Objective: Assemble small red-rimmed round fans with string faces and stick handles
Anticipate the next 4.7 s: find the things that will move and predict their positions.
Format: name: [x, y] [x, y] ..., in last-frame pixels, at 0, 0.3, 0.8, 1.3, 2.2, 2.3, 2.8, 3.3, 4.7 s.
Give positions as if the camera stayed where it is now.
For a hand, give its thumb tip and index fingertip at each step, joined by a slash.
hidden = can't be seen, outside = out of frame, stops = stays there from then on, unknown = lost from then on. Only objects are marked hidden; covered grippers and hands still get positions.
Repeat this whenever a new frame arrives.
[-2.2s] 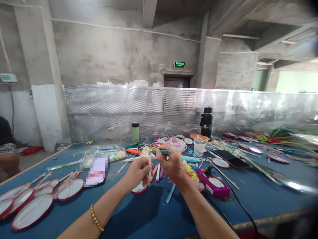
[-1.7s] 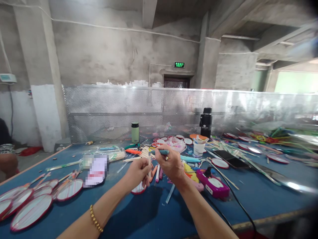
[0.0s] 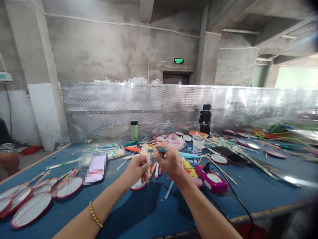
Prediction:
teal craft knife: [161, 150] [161, 150] [160, 150] [160, 150] [161, 150] [161, 150] [161, 150] [170, 144] [166, 152]
left hand: [155, 163]/[150, 167] [154, 163]/[149, 167] [154, 162]/[150, 167] [154, 162]/[149, 166] [154, 163]/[150, 166] [154, 163]/[150, 167] [153, 163]/[150, 166] [148, 159]/[145, 164] [152, 161]/[148, 166]
right hand: [156, 150]/[154, 153] [155, 149]/[153, 153] [155, 150]/[153, 153] [155, 150]/[153, 154] [155, 149]/[154, 153] [155, 149]/[154, 152] [156, 148]/[154, 152] [163, 143]/[160, 143] [158, 149]/[154, 150]

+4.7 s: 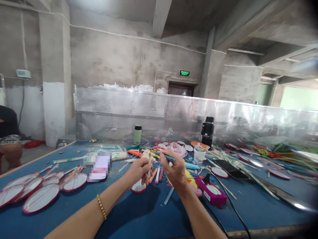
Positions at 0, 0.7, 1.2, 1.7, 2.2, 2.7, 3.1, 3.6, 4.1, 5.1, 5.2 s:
pale stick handle: [150, 163] [148, 164] [149, 167] [149, 171] stops
right hand: [162, 154]/[159, 154] [163, 156]/[159, 158] stops

